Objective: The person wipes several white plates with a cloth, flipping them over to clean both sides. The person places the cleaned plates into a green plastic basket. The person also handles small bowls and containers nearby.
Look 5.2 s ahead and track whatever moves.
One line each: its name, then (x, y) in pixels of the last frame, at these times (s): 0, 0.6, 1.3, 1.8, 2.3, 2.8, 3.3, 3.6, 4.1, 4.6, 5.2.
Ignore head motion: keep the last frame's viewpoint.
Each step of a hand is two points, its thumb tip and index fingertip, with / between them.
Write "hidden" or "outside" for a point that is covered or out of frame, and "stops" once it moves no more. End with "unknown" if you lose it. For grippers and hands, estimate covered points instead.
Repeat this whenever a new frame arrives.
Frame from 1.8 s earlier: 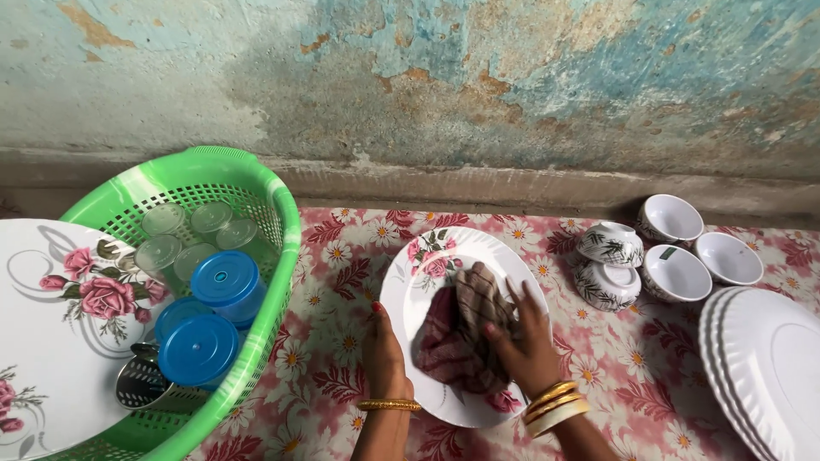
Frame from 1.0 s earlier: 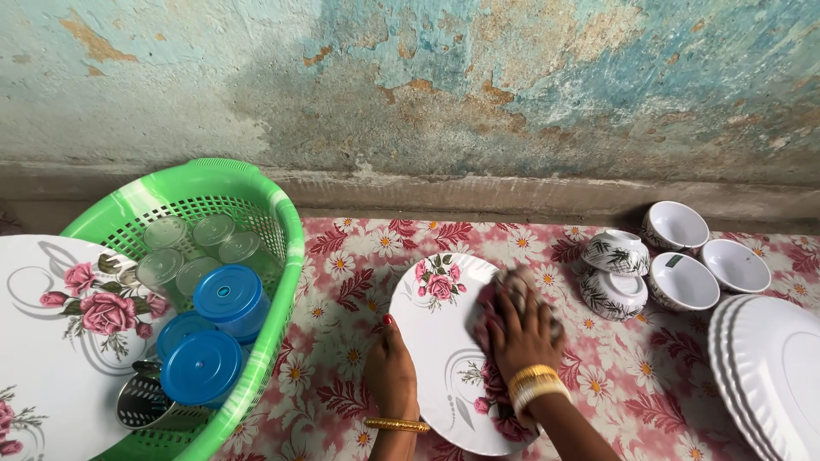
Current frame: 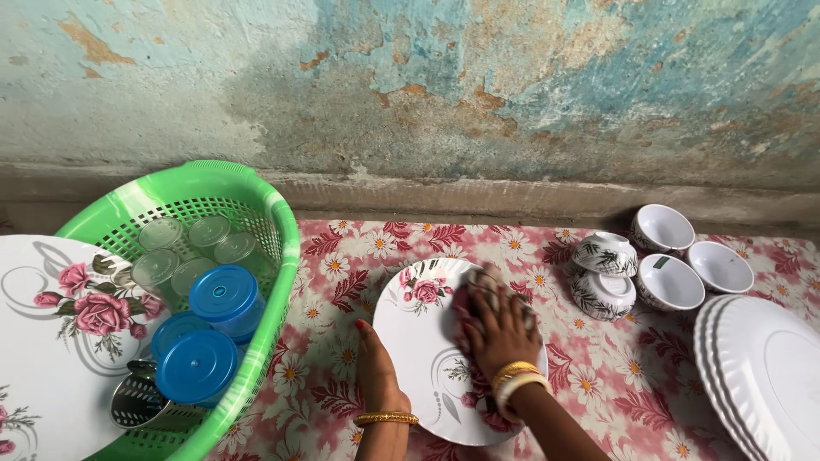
white plate with pink roses: (460, 351) (458, 343) (458, 351) (453, 347) (448, 339) stops
maroon checked cloth: (489, 311) (422, 343) (477, 309) (444, 356) (416, 274) (484, 349) (418, 367) (481, 355) (398, 315) (487, 298) (425, 360)
left hand: (359, 320)/(371, 329) (359, 324)/(385, 319) (358, 328)/(381, 333) (355, 326)/(374, 325) (359, 318)/(369, 325) (355, 319)/(362, 326) (354, 321)/(358, 324) (357, 318)/(363, 320) (357, 320)/(367, 320) (357, 318)/(362, 325) (350, 325)/(361, 326)
right hand: (467, 323)/(479, 289) (406, 383)/(407, 338) (451, 325)/(468, 289) (423, 400)/(432, 347) (409, 296)/(420, 260) (469, 355)/(493, 322) (409, 415)/(405, 366) (475, 375)/(497, 334) (381, 347)/(386, 301) (467, 309)/(481, 275) (407, 398)/(424, 344)

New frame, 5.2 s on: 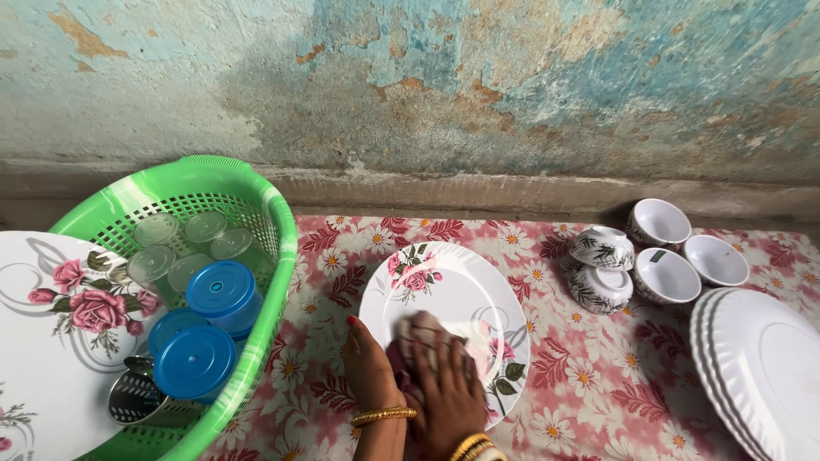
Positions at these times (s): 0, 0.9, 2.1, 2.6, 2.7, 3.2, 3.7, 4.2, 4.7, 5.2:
maroon checked cloth: (424, 353) (477, 318) (491, 308) (444, 341) (434, 330) (472, 289) (459, 338) (399, 287) (493, 295) (450, 354)
left hand: (350, 318)/(360, 320) (350, 328)/(363, 334) (352, 324)/(374, 326) (352, 326)/(370, 322) (352, 326)/(369, 322) (351, 326)/(369, 337) (354, 327)/(374, 324) stops
right hand: (406, 390)/(423, 338) (459, 335)/(479, 296) (472, 323)/(487, 288) (417, 370)/(441, 321) (406, 362)/(427, 312) (449, 304)/(467, 270) (437, 363)/(459, 319) (382, 311)/(388, 270) (472, 307)/(487, 273) (428, 384)/(450, 334)

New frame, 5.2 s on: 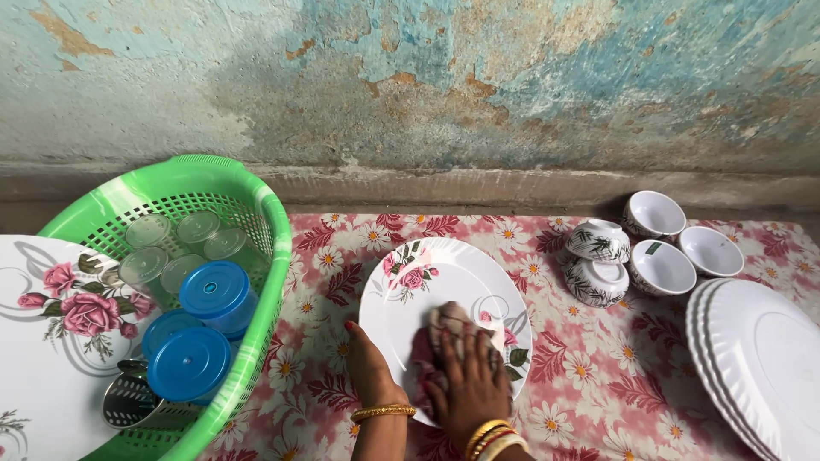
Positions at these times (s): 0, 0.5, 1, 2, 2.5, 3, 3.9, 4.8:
white plate with pink roses: (445, 333) (447, 332) (448, 333) (446, 332) (446, 328) (441, 330) (468, 309) (468, 344)
maroon checked cloth: (448, 348) (419, 290) (476, 308) (450, 286) (401, 325) (458, 253) (556, 309) (708, 313)
left hand: (347, 322)/(364, 321) (348, 327)/(359, 335) (346, 326)/(372, 327) (344, 324)/(361, 330) (358, 319)/(377, 314) (365, 309)/(379, 317) (347, 312)/(375, 318) (401, 349)/(403, 333)
right hand: (427, 380)/(448, 329) (407, 315)/(420, 272) (453, 321)/(474, 286) (430, 303)/(450, 266) (387, 343)/(386, 301) (446, 256)/(468, 224) (581, 277)/(570, 271) (780, 248)/(715, 236)

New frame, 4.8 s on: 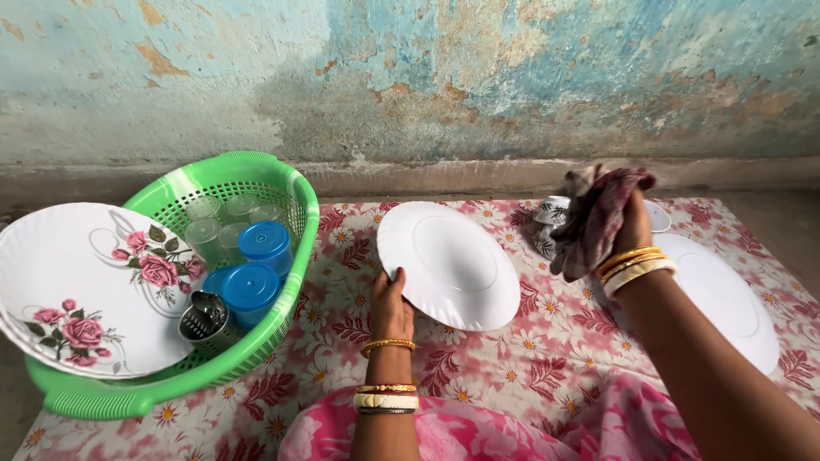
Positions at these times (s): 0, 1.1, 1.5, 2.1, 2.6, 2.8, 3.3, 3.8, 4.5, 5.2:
white plate with pink roses: (448, 265) (503, 267) (524, 268) (511, 263) (511, 261) (506, 264) (523, 257) (507, 262) stops
maroon checked cloth: (596, 220) (536, 223) (560, 222) (538, 234) (525, 219) (508, 239) (537, 259) (500, 239) (495, 250) (503, 245)
left hand: (402, 268)/(403, 262) (442, 273)/(452, 279) (482, 281)/(480, 278) (464, 269)/(472, 272) (461, 269)/(458, 262) (451, 273)/(455, 269) (485, 263)/(468, 245) (470, 265)/(449, 244) (463, 265)/(445, 247) (471, 263)/(450, 242)
right hand: (628, 173)/(594, 171) (541, 196)/(533, 197) (562, 211)/(571, 179) (534, 232)/(549, 203) (516, 240)/(520, 199) (487, 268)/(477, 231) (541, 238)/(544, 220) (492, 255)/(493, 215) (494, 272)/(484, 232) (491, 263)/(491, 222)

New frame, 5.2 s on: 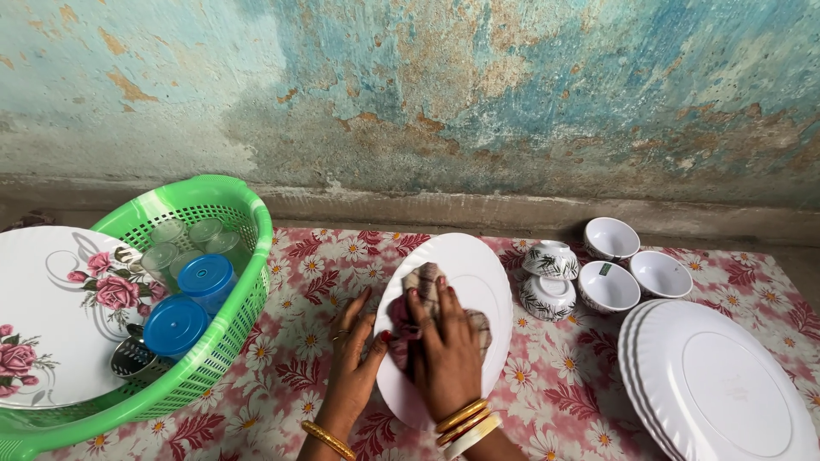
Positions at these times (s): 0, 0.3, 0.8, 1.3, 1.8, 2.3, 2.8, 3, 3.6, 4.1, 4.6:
white plate with pink roses: (443, 332) (448, 332) (465, 335) (463, 338) (466, 345) (431, 355) stops
maroon checked cloth: (430, 318) (487, 323) (448, 294) (530, 337) (551, 296) (411, 331) (467, 349) (415, 355) (472, 352) (422, 347) (443, 356)
left hand: (391, 335)/(379, 304) (396, 335)/(389, 310) (411, 345)/(406, 325) (408, 348)/(401, 312) (418, 366)/(419, 352) (362, 338)/(374, 332) (377, 325)/(365, 308) (366, 324)/(366, 306) (362, 324)/(364, 317) stops
right hand: (417, 337)/(415, 290) (490, 306)/(505, 274) (436, 310)/(432, 265) (547, 306)/(545, 305) (551, 272)/(552, 257) (380, 357)/(376, 308) (448, 343)/(474, 308) (390, 369)/(407, 315) (460, 346)/(484, 314) (399, 360)/(408, 312) (420, 357)/(442, 314)

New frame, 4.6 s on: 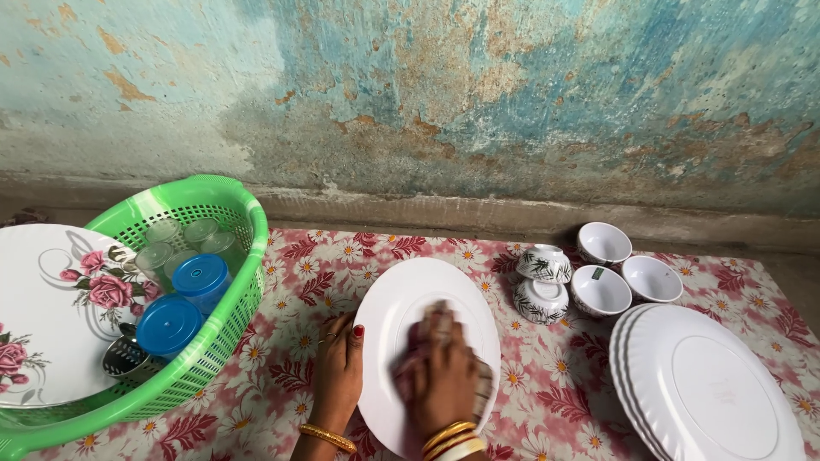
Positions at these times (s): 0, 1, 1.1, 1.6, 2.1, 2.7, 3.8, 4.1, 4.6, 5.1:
maroon checked cloth: (439, 359) (414, 355) (414, 353) (433, 353) (475, 352) (443, 349) (479, 351) (425, 354) (480, 352) (417, 357)
right hand: (416, 360)/(439, 317) (387, 363)/(395, 317) (390, 361)/(393, 317) (413, 355)/(424, 313) (461, 340)/(481, 309) (424, 349)/(438, 307) (470, 342)/(492, 310) (400, 363)/(418, 314) (467, 344)/(485, 313) (382, 370)/(395, 317)

